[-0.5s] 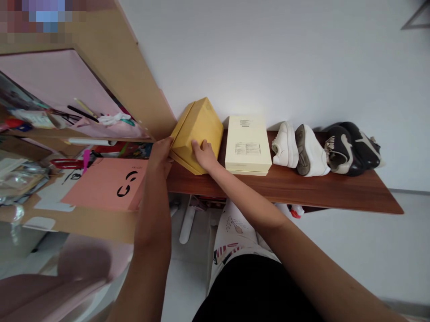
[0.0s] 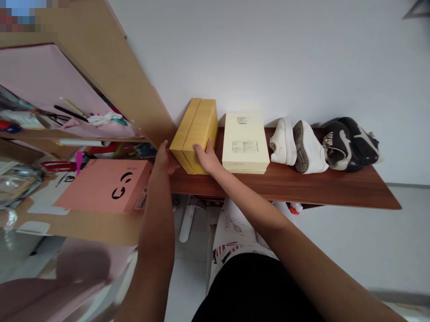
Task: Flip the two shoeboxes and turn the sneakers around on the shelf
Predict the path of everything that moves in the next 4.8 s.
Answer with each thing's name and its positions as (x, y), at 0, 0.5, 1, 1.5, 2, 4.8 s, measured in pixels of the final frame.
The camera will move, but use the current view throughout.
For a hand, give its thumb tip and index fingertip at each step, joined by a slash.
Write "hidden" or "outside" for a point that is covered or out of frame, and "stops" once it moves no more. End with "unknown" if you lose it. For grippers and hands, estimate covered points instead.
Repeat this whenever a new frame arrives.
left hand: (170, 140)/(183, 143) (182, 154)/(188, 154) (164, 150)/(165, 146) (170, 151)/(169, 146) (173, 145)/(162, 140) (226, 162)/(223, 159)
right hand: (193, 143)/(207, 136) (207, 143)/(213, 134) (198, 145)/(205, 144) (204, 154)/(212, 154) (226, 152)/(231, 139) (268, 162)/(257, 158)

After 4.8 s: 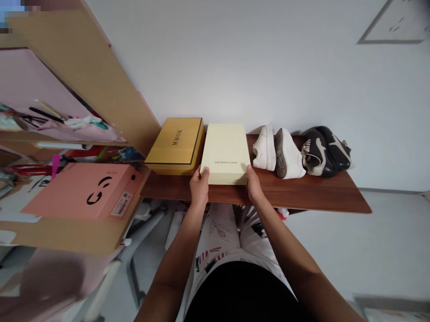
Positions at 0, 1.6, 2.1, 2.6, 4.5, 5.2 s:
white sneaker: (288, 156) (291, 152) (283, 148) (277, 149) stops
black sneaker with beige laces: (316, 154) (316, 154) (316, 154) (316, 154) (306, 146) (307, 150)
left hand: (207, 167)/(206, 165) (276, 165)/(267, 154) (268, 167)/(267, 156) (265, 165)/(264, 155) (320, 166)/(323, 156) (164, 165)/(166, 171)
right hand: (248, 168)/(239, 164) (285, 170)/(291, 165) (280, 171)/(282, 162) (275, 168)/(275, 159) (329, 168)/(329, 157) (234, 169)/(232, 174)

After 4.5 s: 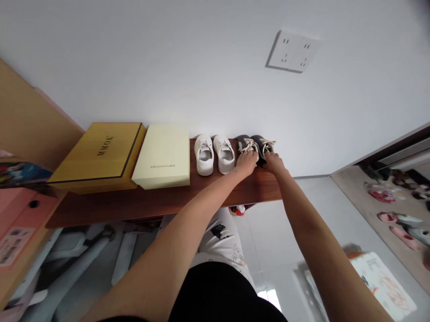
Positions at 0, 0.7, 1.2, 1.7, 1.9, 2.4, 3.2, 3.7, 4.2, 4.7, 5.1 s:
mustard yellow shoebox: (101, 156) (101, 156) (61, 146) (103, 160) (105, 159) (109, 157) stops
cream shoebox: (163, 157) (164, 156) (164, 153) (170, 157) (173, 157) (174, 156) (168, 155) stops
white sneaker: (224, 154) (224, 154) (224, 154) (224, 154) (224, 154) (224, 154) (224, 154) (226, 154) (231, 157) stops
left hand: (256, 166)/(258, 157) (83, 183)/(88, 191) (87, 171)/(69, 173) (117, 197)/(121, 195) (122, 195)/(123, 194) (121, 192)/(125, 194) (125, 191)/(119, 183) (218, 162)/(215, 160) (199, 158)/(205, 158) (231, 163)/(227, 155) (260, 157)/(258, 155)
right hand: (265, 166)/(264, 156) (176, 178)/(176, 183) (150, 170)/(164, 167) (153, 189)/(149, 186) (157, 189)/(155, 189) (161, 190)/(158, 189) (166, 195)/(160, 191) (225, 164)/(233, 161) (238, 167)/(242, 169) (261, 167)/(268, 163) (269, 156)/(278, 157)

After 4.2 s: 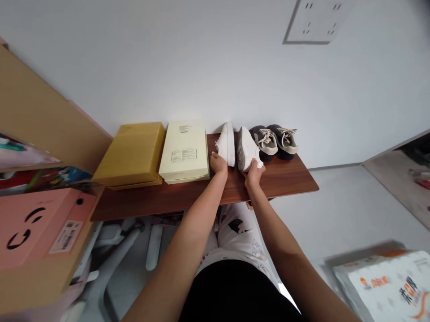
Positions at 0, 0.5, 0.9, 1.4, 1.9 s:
black sneaker with beige laces: (265, 142) (265, 142) (265, 139) (274, 145) (268, 145)
black sneaker with beige laces: (284, 141) (284, 141) (289, 137) (293, 136) (285, 138)
left hand: (214, 153)/(220, 153) (247, 156)/(242, 148) (279, 147)/(276, 145) (272, 154)/(270, 156) (278, 164)/(264, 157)
right hand: (255, 160)/(259, 162) (280, 159)/(288, 154) (289, 146)/(299, 146) (304, 146)/(305, 147) (296, 145)/(298, 145)

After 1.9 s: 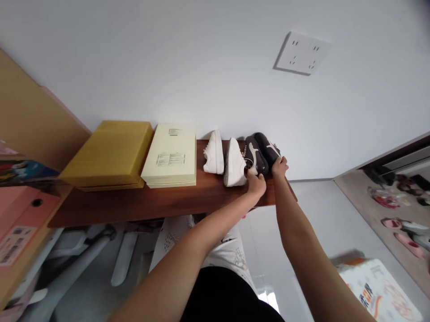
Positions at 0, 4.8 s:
left hand: (263, 175)/(250, 168) (68, 174)/(67, 172)

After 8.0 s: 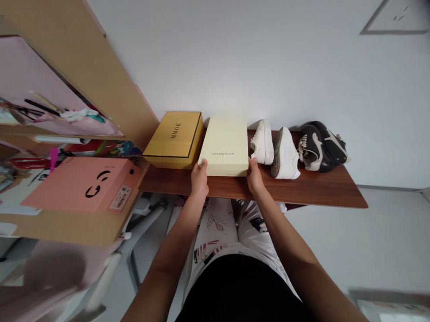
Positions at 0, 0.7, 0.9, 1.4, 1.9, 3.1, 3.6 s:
white sneaker: (262, 143) (262, 143) (262, 143) (263, 143) (261, 139) (253, 141) (254, 139)
white sneaker: (285, 156) (285, 156) (285, 156) (286, 156) (292, 148) (277, 145) (277, 145)
left hand: (205, 159)/(206, 159) (204, 156)/(203, 154) (203, 155)/(204, 156) (267, 168)/(256, 153) (274, 160)/(266, 147) (263, 162)/(264, 152) (268, 157)/(267, 146)
right hand: (247, 160)/(240, 155) (240, 154)/(235, 154) (240, 154)/(235, 154) (290, 174)/(301, 166) (287, 168)/(292, 164) (272, 164)/(271, 156) (276, 158)/(277, 149)

